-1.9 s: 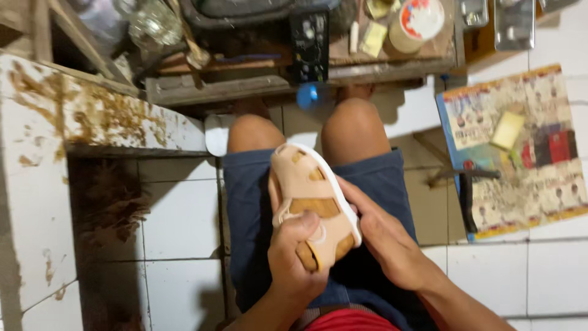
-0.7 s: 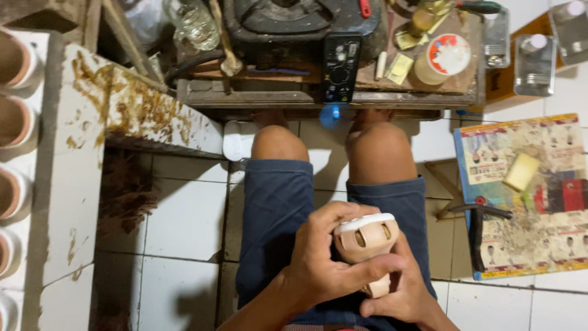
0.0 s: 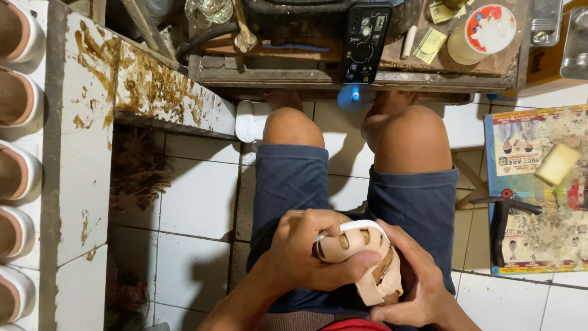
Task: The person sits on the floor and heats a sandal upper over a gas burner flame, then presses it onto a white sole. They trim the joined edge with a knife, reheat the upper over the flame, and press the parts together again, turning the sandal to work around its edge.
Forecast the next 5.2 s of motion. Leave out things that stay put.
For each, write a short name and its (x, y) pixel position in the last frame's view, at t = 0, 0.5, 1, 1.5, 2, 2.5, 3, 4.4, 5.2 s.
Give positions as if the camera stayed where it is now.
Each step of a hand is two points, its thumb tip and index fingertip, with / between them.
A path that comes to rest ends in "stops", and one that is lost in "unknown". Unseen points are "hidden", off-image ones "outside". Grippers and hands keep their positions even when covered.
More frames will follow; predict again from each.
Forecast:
beige sandal with white sole: (364, 257) (366, 257) (372, 263) (378, 273) (391, 274) (386, 274) (383, 272) (571, 223) (571, 230)
left hand: (375, 260)/(347, 234) (377, 249)/(338, 223) (373, 249)/(345, 237) (378, 274)/(360, 241) (393, 273)/(375, 237) (380, 259)/(363, 246) (381, 266)/(365, 233) (436, 242)/(449, 210) (407, 223)/(416, 207)
right hand: (376, 317)/(380, 226) (381, 318)/(384, 226) (386, 322)/(387, 230) (381, 327)/(398, 237) (394, 329)/(410, 243) (390, 330)/(400, 241) (387, 325)/(398, 241) outside (573, 228)/(569, 236)

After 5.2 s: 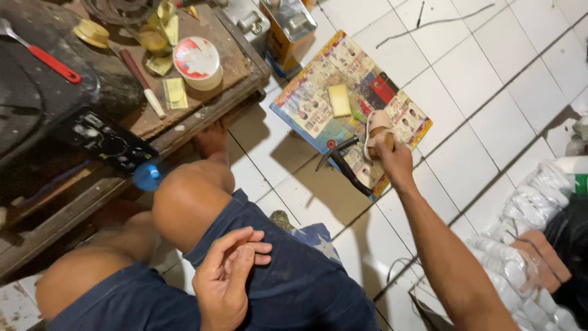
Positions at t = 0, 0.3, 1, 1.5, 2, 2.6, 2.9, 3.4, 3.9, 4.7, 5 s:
beige sandal with white sole: (379, 134) (327, 131) (251, 213) (270, 199) (161, 311) hidden hidden outside stops
beige sandal upper with tan insole: hidden hidden hidden hidden hidden hidden hidden hidden hidden (137, 233) (142, 220)
left hand: (246, 251)/(247, 230) (246, 229)/(248, 209) (257, 234)/(241, 194) (276, 235)/(248, 204) outside/(77, 312) unknown
right hand: (375, 134)/(383, 137) (345, 148)/(315, 144) (265, 206)/(241, 155) (275, 211)/(248, 177) (214, 233)/(181, 246) (170, 224)/(152, 206) (174, 230)/(162, 213) (186, 226)/(177, 207) (183, 222)/(171, 204) (137, 177)/(93, 235) (158, 164)/(106, 217)

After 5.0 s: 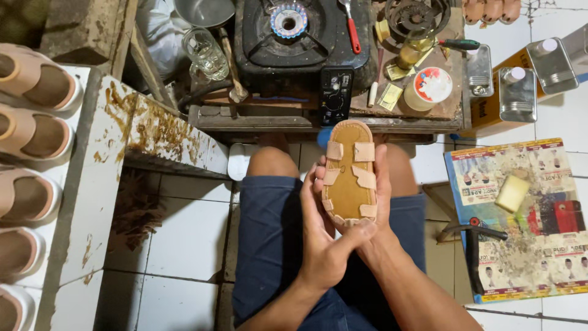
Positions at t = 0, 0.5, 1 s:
beige sandal upper with tan insole: (350, 175) (367, 121) (377, 136)
left hand: (370, 225)/(322, 167) (244, 142)/(243, 127) (240, 167)/(231, 182)
right hand: (388, 148)/(330, 155) (397, 93)/(354, 98) (404, 110)/(367, 111)

